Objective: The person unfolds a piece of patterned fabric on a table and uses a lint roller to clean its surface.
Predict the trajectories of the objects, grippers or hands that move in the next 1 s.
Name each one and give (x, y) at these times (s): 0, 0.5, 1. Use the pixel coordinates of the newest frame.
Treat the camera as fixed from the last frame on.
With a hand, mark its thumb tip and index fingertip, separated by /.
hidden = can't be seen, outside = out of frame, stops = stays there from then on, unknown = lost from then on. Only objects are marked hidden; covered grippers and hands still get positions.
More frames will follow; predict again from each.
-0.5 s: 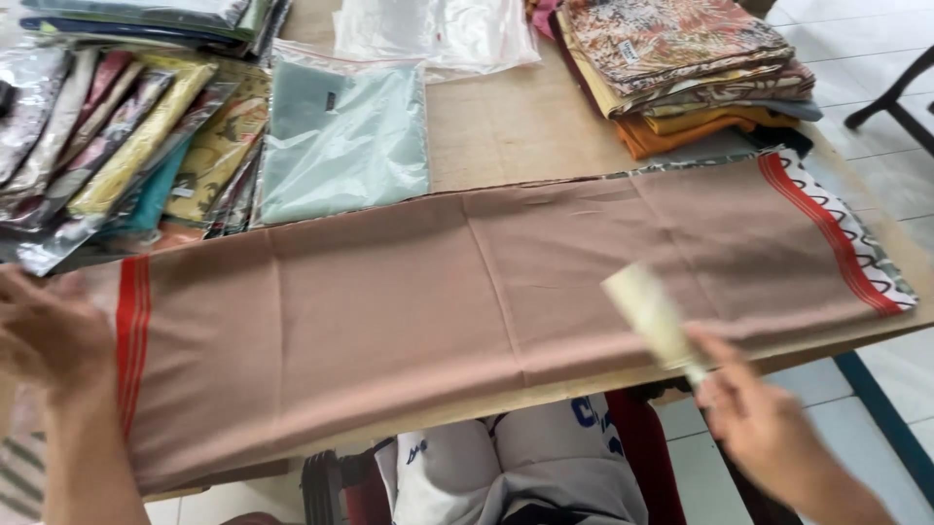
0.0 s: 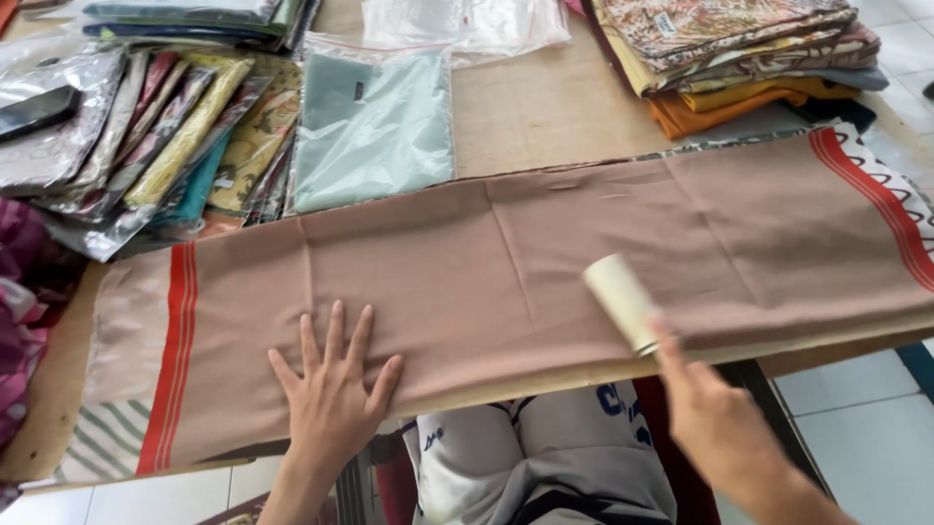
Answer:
lint roller: (625, 305) (538, 284) (617, 214)
right hand: (681, 386)/(662, 323) (610, 364)/(572, 300) (636, 277)/(648, 226)

